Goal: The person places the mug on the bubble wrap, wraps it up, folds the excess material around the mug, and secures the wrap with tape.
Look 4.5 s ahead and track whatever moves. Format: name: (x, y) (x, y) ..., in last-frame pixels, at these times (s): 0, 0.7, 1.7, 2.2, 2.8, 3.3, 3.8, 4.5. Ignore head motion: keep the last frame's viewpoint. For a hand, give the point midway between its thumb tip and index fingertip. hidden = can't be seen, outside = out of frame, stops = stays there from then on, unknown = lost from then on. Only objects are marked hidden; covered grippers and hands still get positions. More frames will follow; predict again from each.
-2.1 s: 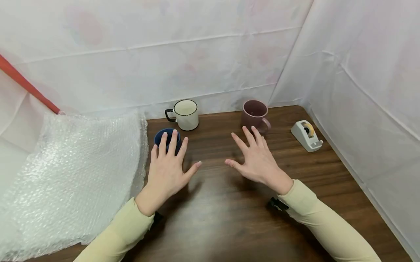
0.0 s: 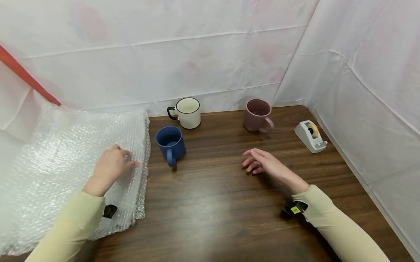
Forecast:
bubble wrap sheet: (80, 171) (76, 168) (89, 138) (110, 133) (151, 140) (172, 152) (179, 165) (223, 178)
left hand: (128, 160) (130, 162) (101, 143) (123, 147) (158, 179) (174, 208) (183, 214) (178, 199)
right hand: (241, 153) (242, 152) (243, 152) (244, 152) (242, 151) (241, 150) (241, 161) (275, 168)

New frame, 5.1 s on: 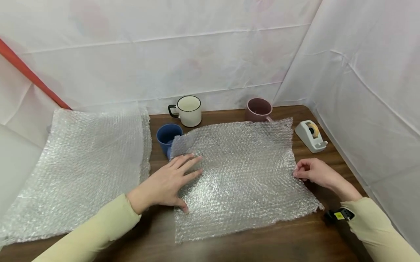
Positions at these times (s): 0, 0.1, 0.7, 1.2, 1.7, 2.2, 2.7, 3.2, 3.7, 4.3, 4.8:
bubble wrap sheet: (238, 175) (241, 176) (236, 174) (232, 177) (231, 176) (234, 176) (230, 178) (227, 177) (224, 177) (219, 176) (218, 176)
blue mug: (170, 140) (170, 140) (170, 140) (170, 140) (170, 140) (171, 139) (166, 137) (155, 126) (186, 132) (216, 151) (218, 156)
left hand: (189, 193) (189, 193) (184, 193) (174, 175) (160, 142) (165, 155) (155, 149) (140, 141) (166, 148) (193, 163) (196, 167)
right hand: (290, 174) (290, 172) (275, 167) (266, 176) (265, 177) (264, 178) (257, 175) unknown

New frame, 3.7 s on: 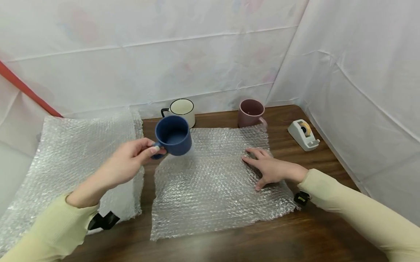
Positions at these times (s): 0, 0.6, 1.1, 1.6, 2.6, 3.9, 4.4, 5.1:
bubble wrap sheet: (215, 178) (210, 178) (209, 178) (209, 178) (210, 178) (207, 180) stops
blue mug: (174, 135) (206, 153) (209, 158) stops
left hand: (154, 152) (183, 165) (187, 169) (187, 168) (184, 166) (183, 167) (156, 190) (148, 213)
right hand: (243, 173) (236, 171) (235, 171) (238, 169) (247, 143) (219, 159) (217, 158) (215, 158)

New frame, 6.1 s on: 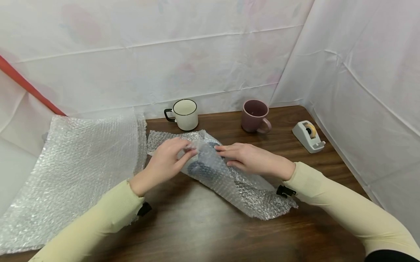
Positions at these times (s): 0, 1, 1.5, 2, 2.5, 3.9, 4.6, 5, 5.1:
bubble wrap sheet: (217, 172) (218, 171) (218, 171) (220, 172) (219, 171) (203, 158) (201, 156) stops
left hand: (190, 154) (200, 146) (205, 154) (208, 169) (208, 172) (204, 172) (189, 183) (198, 168) (200, 168)
right hand: (216, 159) (219, 152) (220, 159) (238, 170) (259, 194) (207, 148) (208, 142) stops

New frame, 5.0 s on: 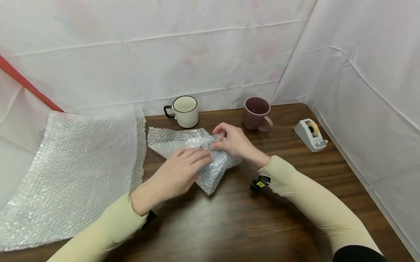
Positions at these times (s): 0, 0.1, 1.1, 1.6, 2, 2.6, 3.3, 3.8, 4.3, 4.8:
bubble wrap sheet: (202, 153) (202, 153) (201, 157) (198, 158) (196, 160) (199, 164) (202, 161) (205, 162) (204, 159) (207, 157)
left hand: (199, 167) (201, 167) (180, 147) (146, 142) (151, 138) (193, 132) (201, 169) (201, 171) (194, 164) (199, 163)
right hand: (206, 140) (206, 141) (207, 167) (211, 165) (213, 169) (206, 174) (205, 166) (204, 164) (207, 163) (211, 159)

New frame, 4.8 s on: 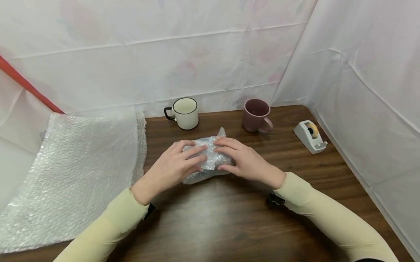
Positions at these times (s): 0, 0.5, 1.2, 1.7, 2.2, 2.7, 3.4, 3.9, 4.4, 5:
piece of clear tape: hidden hidden hidden hidden hidden hidden hidden (320, 138) (315, 146) (269, 152)
right hand: (211, 160) (211, 160) (319, 131) (315, 138) (313, 138) (312, 140) (312, 140) (319, 140) (309, 151) (266, 154)

